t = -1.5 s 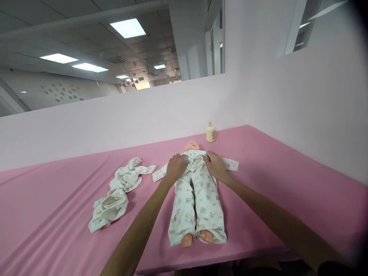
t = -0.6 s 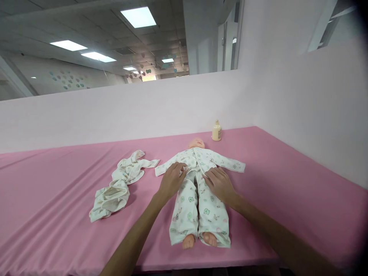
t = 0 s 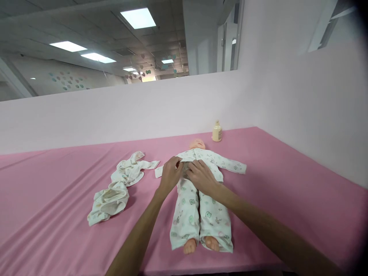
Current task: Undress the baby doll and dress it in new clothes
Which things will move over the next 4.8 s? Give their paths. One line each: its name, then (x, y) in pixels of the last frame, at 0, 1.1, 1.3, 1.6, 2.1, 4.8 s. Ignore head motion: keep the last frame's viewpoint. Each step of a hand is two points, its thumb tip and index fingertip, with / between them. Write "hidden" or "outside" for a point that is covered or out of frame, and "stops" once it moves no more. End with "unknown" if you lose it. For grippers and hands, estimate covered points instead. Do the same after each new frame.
left hand: (182, 161)/(183, 166) (192, 182)/(195, 181) (193, 182)/(195, 182) (194, 185)/(195, 186) (194, 176)/(190, 162) (183, 166)/(187, 165)
right hand: (194, 172)/(191, 176) (208, 171)/(208, 170) (200, 181)/(201, 188) (200, 184)/(200, 190) (202, 178)/(201, 165) (210, 157)/(211, 160)

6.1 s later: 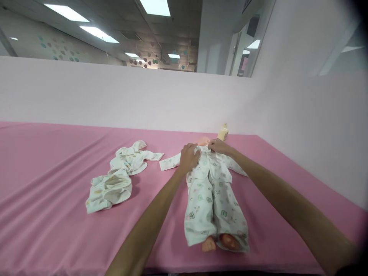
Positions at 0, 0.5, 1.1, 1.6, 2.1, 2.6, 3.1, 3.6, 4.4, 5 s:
left hand: (199, 151)/(199, 148) (205, 149)/(206, 151) (202, 147)/(204, 149) (201, 149)/(203, 149) (202, 151)/(203, 152) (208, 153)/(203, 157) (204, 150)/(198, 152) (203, 152)/(197, 153) (206, 162)/(201, 157) (204, 155)/(203, 158)
right hand: (209, 148)/(211, 150) (210, 147)/(210, 150) (211, 147)/(215, 146) (206, 152)/(210, 153) (207, 154)/(208, 150) (212, 152)/(213, 154) (205, 156)/(210, 155) (212, 157)/(215, 162) (214, 158)/(218, 161) (215, 156)/(216, 158)

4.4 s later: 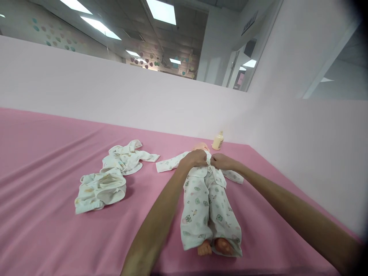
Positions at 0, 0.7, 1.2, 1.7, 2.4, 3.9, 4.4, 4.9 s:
baby doll: (205, 179) (205, 179) (205, 179) (204, 177) (205, 179) (215, 180) (208, 183) (205, 179)
white baby shirt with green print: (207, 167) (207, 167) (201, 165) (186, 164) (181, 169) (186, 172) (211, 170) (221, 170)
left hand: (205, 166)/(200, 161) (203, 159)/(201, 162) (169, 151)/(167, 151) (182, 158)/(175, 159) (177, 161)/(171, 162) (166, 163)/(166, 163) (168, 160)/(171, 160) (181, 144)/(179, 145)
right hand: (212, 163)/(215, 166) (213, 161)/(213, 163) (242, 167)/(243, 169) (191, 159)/(188, 157) (185, 167)/(181, 155) (182, 155)/(180, 150) (174, 159)/(174, 152) (248, 169)/(246, 173)

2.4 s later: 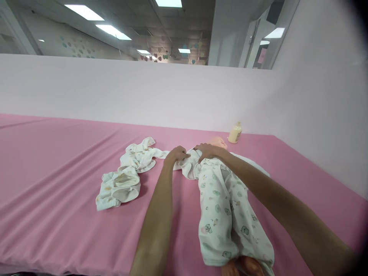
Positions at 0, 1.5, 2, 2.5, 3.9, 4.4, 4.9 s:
baby doll: (221, 176) (233, 178) (225, 181) (221, 177) (216, 175) (218, 175) (222, 175)
white baby shirt with green print: (194, 165) (201, 168) (228, 166) (240, 166) (260, 178) (260, 179) (263, 179)
left hand: (189, 157)/(183, 158) (178, 159)/(179, 160) (180, 156)/(183, 156) (193, 139)/(191, 141) (255, 171)/(253, 169) (256, 168)/(255, 168) (262, 167)/(261, 167)
right hand: (199, 164)/(194, 151) (194, 151)/(193, 146) (186, 155)/(186, 148) (275, 165)/(273, 170) (273, 165)/(274, 169) (268, 169)/(270, 171) (272, 168)/(279, 173)

